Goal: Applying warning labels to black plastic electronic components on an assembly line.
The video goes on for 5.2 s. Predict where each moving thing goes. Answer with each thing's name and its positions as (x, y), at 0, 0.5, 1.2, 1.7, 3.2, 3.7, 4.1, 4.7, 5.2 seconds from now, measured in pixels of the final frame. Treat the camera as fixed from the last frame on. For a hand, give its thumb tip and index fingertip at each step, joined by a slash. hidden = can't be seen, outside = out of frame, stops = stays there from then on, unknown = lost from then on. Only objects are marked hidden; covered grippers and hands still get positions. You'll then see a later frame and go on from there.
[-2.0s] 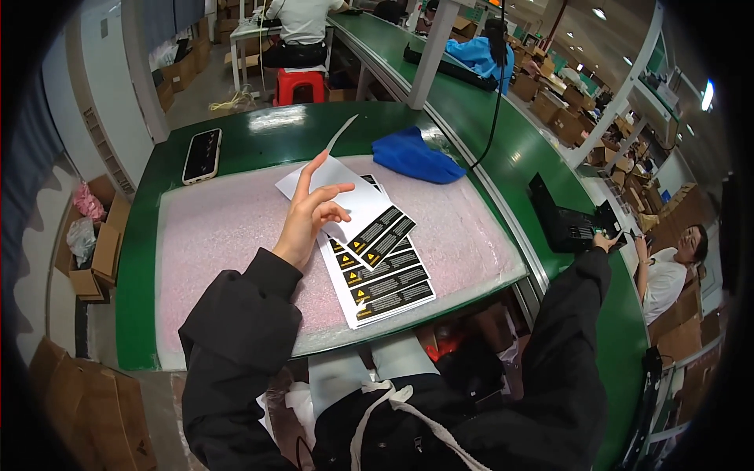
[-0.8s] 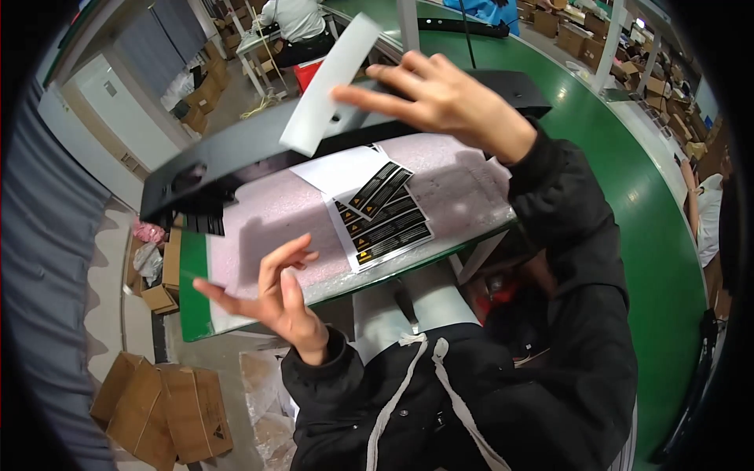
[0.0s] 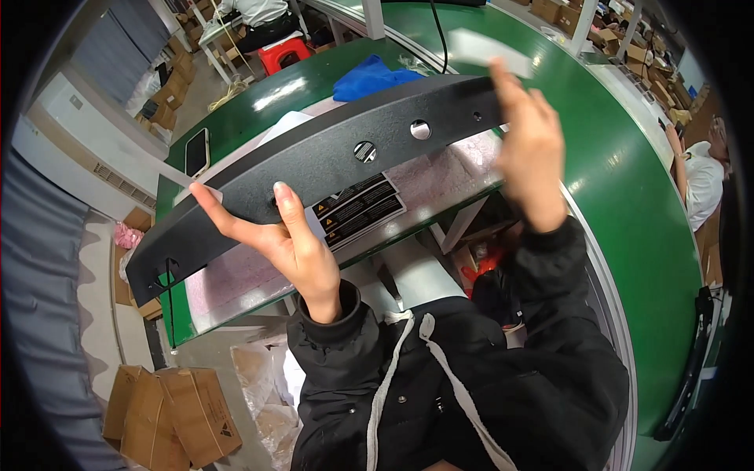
curved black plastic cover: (316, 159) (307, 181) (299, 187) (300, 186) (323, 169) (339, 161) (355, 155) (476, 136) (598, 113)
black warning label: (489, 52) (403, 127) (371, 172) (374, 166) (381, 165) (389, 175) (388, 167) (572, 284) hidden
black warning label: (167, 170) (174, 157) (184, 155) (182, 152) (185, 144) (183, 161) (184, 198) (450, 87) (385, 59)
left hand: (281, 191)/(207, 185) (329, 210)/(211, 191) (328, 203)/(214, 183) (325, 197)/(211, 183) (319, 201)/(209, 185) (310, 211)/(212, 193) (315, 206)/(212, 208) (534, 242)/(439, 113) (431, 183)/(388, 98)
right hand: (514, 119)/(493, 69) (433, 109)/(429, 101) (374, 160)/(379, 144) (396, 168)/(380, 142) (437, 146)/(444, 107) (394, 223)/(368, 187) (508, 157)/(502, 101) (595, 218)/(564, 205) (635, 166)/(632, 176)

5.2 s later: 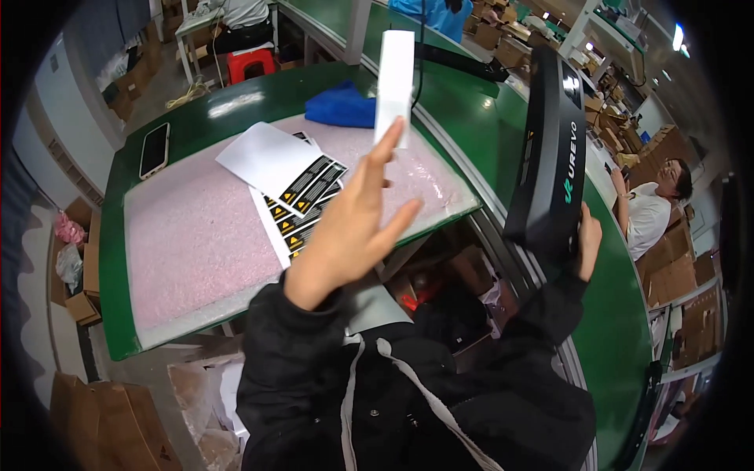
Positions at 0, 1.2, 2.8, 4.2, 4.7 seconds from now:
black warning label: (395, 88) (274, 133) (275, 147) hidden hidden
left hand: (413, 210)/(390, 126) (218, 156)/(242, 145) (199, 154)/(214, 147) (201, 153)/(219, 149) (201, 153)/(220, 150)
right hand: (581, 205)/(577, 214) (292, 149)/(286, 136) (302, 148)/(305, 145) unknown

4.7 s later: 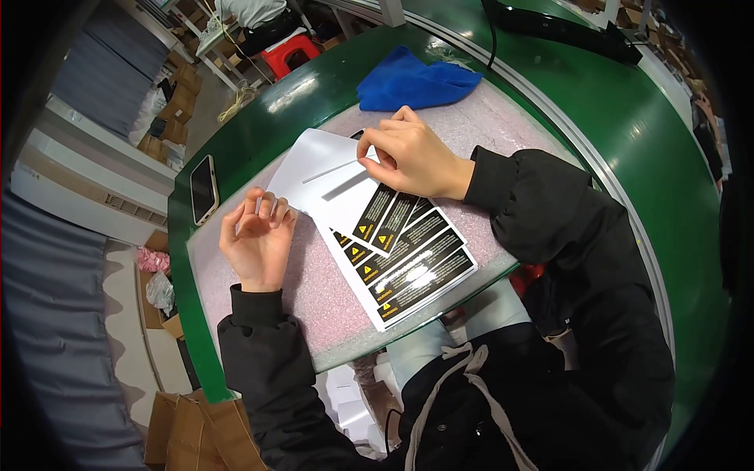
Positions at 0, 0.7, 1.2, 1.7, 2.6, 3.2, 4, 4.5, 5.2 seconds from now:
curved black plastic cover: (563, 29) (563, 29) (563, 29) (592, 47) (613, 50) hidden outside (360, 302) (373, 358)
black warning label: hidden (333, 171) outside (610, 16) hidden hidden (307, 105) (589, 439) (521, 263)
left hand: (237, 206)/(258, 194) (239, 206)/(261, 194) (241, 206)/(263, 194) (240, 207)/(262, 193) (240, 203)/(266, 187) (234, 214)/(257, 198) (400, 312)/(416, 268) (417, 340)/(454, 328) (449, 354)/(470, 335)

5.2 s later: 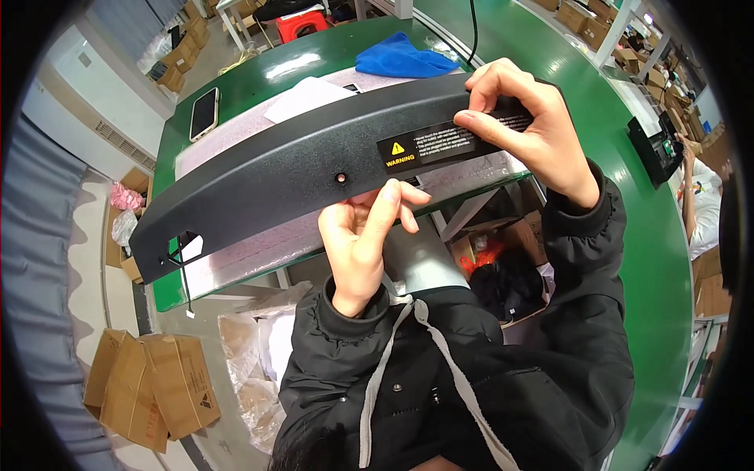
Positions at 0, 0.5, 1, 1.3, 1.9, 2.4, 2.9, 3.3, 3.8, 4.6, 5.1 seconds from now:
curved black plastic cover: (339, 147) (341, 146) (341, 143) (349, 138) (368, 132) (369, 132) (386, 124) (360, 133) (349, 142) (618, 118) (614, 95)
black warning label: (448, 139) (448, 140) (450, 136) (444, 135) (444, 135) (441, 137) (455, 129) (442, 135) (497, 154) (595, 308) (594, 88)
white label backing sheet: (306, 98) (306, 98) (306, 98) (306, 98) (306, 98) (306, 98) (306, 98) (306, 98) (306, 98) (306, 98) (318, 115)
left hand: (390, 187)/(408, 185) (385, 170)/(400, 167) (386, 166)/(396, 161) (382, 164)/(392, 160) (377, 163)/(384, 160) (375, 165)/(380, 161) (369, 166)/(372, 154) (366, 159)/(362, 144) (428, 147)/(415, 133) (621, 276)/(618, 247) (359, 133)/(331, 140)
right hand: (467, 124)/(486, 115) (467, 124)/(488, 116) (491, 128)/(487, 101) (498, 122)/(494, 80) (491, 122)/(489, 76) (497, 124)/(500, 79) (400, 205)/(389, 157) (530, 150)/(526, 99) (573, 173)/(572, 138) (606, 234)/(586, 209) (647, 133)/(631, 127)

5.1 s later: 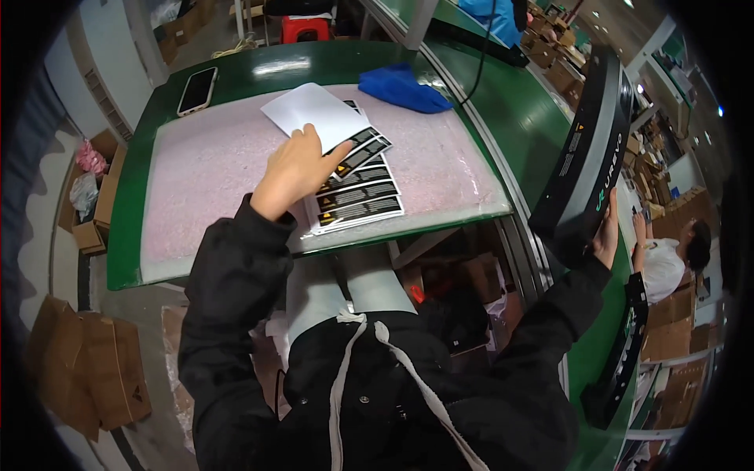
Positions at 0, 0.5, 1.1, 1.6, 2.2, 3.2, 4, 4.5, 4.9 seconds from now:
curved black plastic cover: (589, 159) (575, 179) (553, 154) (553, 154) (553, 154) (553, 154) hidden hidden hidden
white label backing sheet: (324, 124) (322, 123) (279, 70) (268, 74) (285, 72) (271, 75) (247, 102) (244, 104) (249, 100)
black warning label: (357, 141) (337, 152) (324, 83) hidden hidden hidden hidden hidden hidden
black warning label: (362, 155) (343, 166) (338, 89) hidden hidden hidden hidden hidden hidden
left hand: (353, 151)/(321, 151) (321, 148)/(303, 145) (301, 105)/(300, 107) (300, 116)/(302, 115) (306, 121)/(310, 124) (318, 136)/(319, 137) (312, 135)/(316, 129) stops
right hand: (614, 196)/(599, 189) (593, 170)/(586, 182) (406, 80)/(409, 62) (323, 135)/(319, 122) (326, 134)/(321, 134) (327, 130)/(322, 129) (328, 124)/(316, 126) (325, 126)/(314, 125) (330, 119)/(318, 127)

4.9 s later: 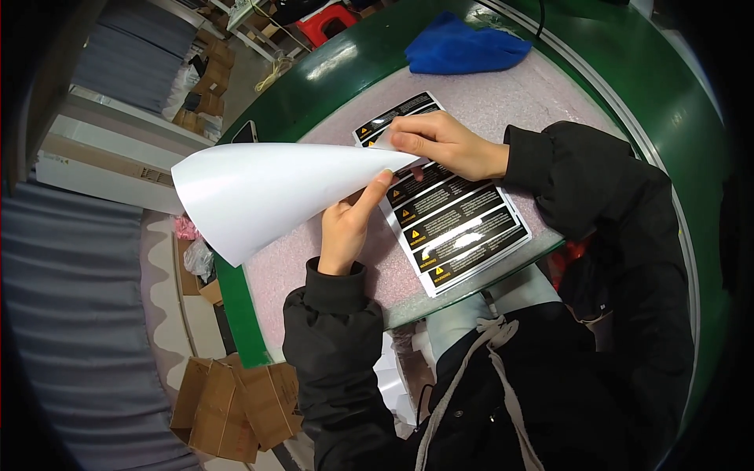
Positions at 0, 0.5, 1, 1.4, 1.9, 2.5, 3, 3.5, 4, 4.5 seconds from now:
white label backing sheet: (277, 188) (279, 187) (341, 401) hidden hidden hidden hidden hidden hidden hidden
black warning label: hidden (369, 130) (355, 123) (356, 124) (357, 107) (357, 85) (354, 78) (354, 71) (364, 68) (375, 70)
black warning label: hidden (399, 145) (383, 151) (385, 151) (402, 120) (418, 120) (412, 135) (373, 166) stops
left hand: (381, 178)/(384, 162) (332, 260)/(329, 235) (341, 399)/(346, 396) (267, 396)/(270, 394) (396, 100)/(386, 79) (430, 139)/(402, 93) (436, 140)/(395, 84) (448, 152)/(398, 84) (452, 154)/(408, 86) (450, 151)/(404, 91)
right hand: (392, 146)/(386, 155) (395, 110)/(395, 124) (394, 100)/(399, 118) (393, 102)/(403, 116) (397, 90)/(397, 94) (402, 97)/(392, 82) (401, 116)/(389, 82) (417, 151)/(378, 96) (416, 160)/(380, 97) (413, 161)/(390, 108)

